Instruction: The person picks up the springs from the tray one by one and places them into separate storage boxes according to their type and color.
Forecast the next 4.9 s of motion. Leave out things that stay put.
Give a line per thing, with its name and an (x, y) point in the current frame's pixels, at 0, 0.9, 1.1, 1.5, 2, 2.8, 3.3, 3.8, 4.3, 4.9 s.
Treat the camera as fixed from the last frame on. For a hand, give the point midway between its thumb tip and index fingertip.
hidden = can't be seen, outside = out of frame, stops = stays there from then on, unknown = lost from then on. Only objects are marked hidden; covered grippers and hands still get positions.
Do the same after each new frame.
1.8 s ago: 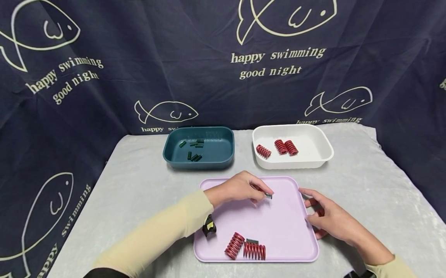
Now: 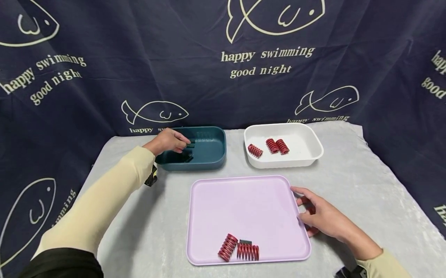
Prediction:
left hand: (191, 145) (187, 150) (186, 147) (193, 140) (220, 163) (209, 189) (191, 200) (194, 206) stops
right hand: (299, 204) (299, 204) (299, 204) (298, 203) (298, 204) (298, 203) (297, 204) (298, 204) (298, 201) (270, 200)

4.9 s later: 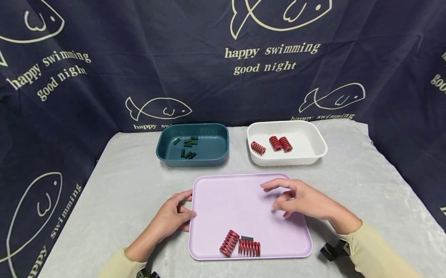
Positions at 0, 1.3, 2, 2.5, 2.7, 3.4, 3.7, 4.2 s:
large red spring: (229, 243) (229, 244) (227, 235) (235, 209) (243, 197) (267, 154) (272, 146) (276, 153)
right hand: (273, 198) (234, 243) (231, 231) (242, 207) (250, 196) (275, 154) (279, 145) (283, 151)

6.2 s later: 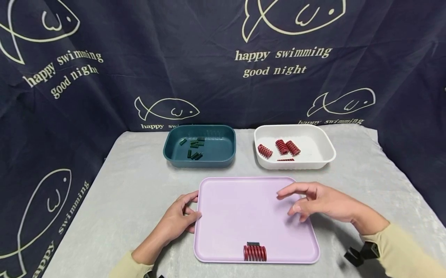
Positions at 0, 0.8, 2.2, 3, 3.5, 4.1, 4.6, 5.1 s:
large red spring: (255, 253) (255, 253) (259, 251) (276, 215) (289, 175) (295, 151) (296, 141) (296, 139)
right hand: (293, 202) (276, 252) (269, 253) (286, 216) (299, 176) (304, 150) (303, 141) (301, 138)

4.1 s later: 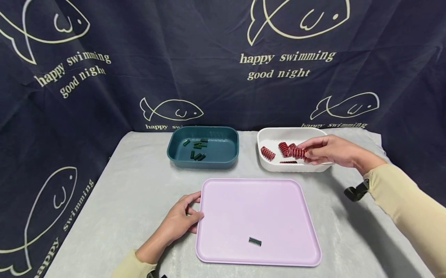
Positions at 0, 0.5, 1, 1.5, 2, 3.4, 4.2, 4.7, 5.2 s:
large red spring: (298, 153) (299, 143) (299, 141) (296, 146) (295, 150) stops
left hand: (207, 205) (207, 205) (207, 205) (207, 204) (207, 204) (208, 205) (206, 202) (219, 203) (249, 229)
right hand: (307, 153) (306, 143) (304, 141) (305, 146) (309, 141) (311, 207) (313, 211) stops

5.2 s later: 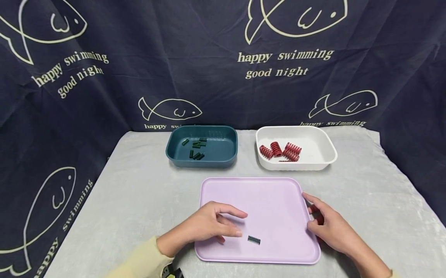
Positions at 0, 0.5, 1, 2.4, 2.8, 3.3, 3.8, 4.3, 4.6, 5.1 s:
small green spring: (254, 240) (254, 240) (255, 242) (220, 176) (206, 152) (204, 146) (203, 148) (203, 150) (202, 150) hidden
left hand: (248, 227) (258, 237) (261, 242) (225, 175) (211, 151) (209, 145) (207, 148) (207, 149) (206, 148) (204, 144)

